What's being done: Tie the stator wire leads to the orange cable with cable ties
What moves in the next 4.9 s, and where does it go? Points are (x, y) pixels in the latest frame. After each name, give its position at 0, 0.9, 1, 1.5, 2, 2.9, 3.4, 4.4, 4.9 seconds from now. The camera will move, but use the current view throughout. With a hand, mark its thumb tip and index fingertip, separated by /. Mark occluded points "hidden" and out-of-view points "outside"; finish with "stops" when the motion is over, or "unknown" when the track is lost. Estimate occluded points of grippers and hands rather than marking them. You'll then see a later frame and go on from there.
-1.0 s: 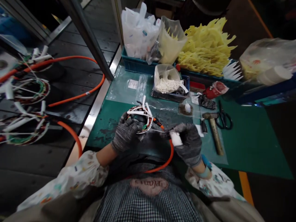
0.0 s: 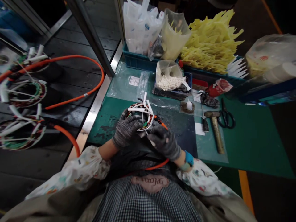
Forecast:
thin white cable tie: (147, 133) hidden hidden hidden hidden hidden hidden (153, 107) (153, 106)
left hand: (144, 130)/(144, 127) (145, 129)/(144, 129) (145, 129)/(144, 128) (145, 129)/(144, 129) (136, 128)/(143, 127) (136, 127)/(134, 128) (139, 128)/(134, 126) stops
right hand: (151, 139)/(148, 136) (144, 122)/(141, 120) (144, 123)/(141, 120) (145, 137)/(143, 137) (149, 109)/(147, 101) (158, 86)/(158, 84) (172, 77)/(172, 77) (158, 158)/(157, 158) (158, 161)/(157, 158)

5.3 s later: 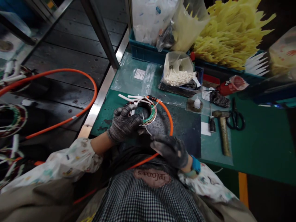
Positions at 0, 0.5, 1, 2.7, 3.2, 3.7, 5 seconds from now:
wired stator with orange cable: (144, 111) (142, 112) (142, 112) (142, 112) (141, 111) (146, 121) (167, 115)
thin white cable tie: (158, 102) (157, 102) (156, 103) hidden hidden (165, 142) (181, 114)
thin white cable tie: (148, 131) (144, 126) (145, 126) hidden hidden (145, 150) (168, 138)
small white squeeze bottle: (197, 104) (197, 104) (197, 104) hidden hidden (153, 142) (172, 126)
left hand: (142, 126)/(139, 122) (139, 122)/(141, 120) (142, 123)/(142, 121) (133, 112)/(130, 105) (143, 103)/(138, 99) (140, 132)/(141, 119) (180, 111)/(171, 106)

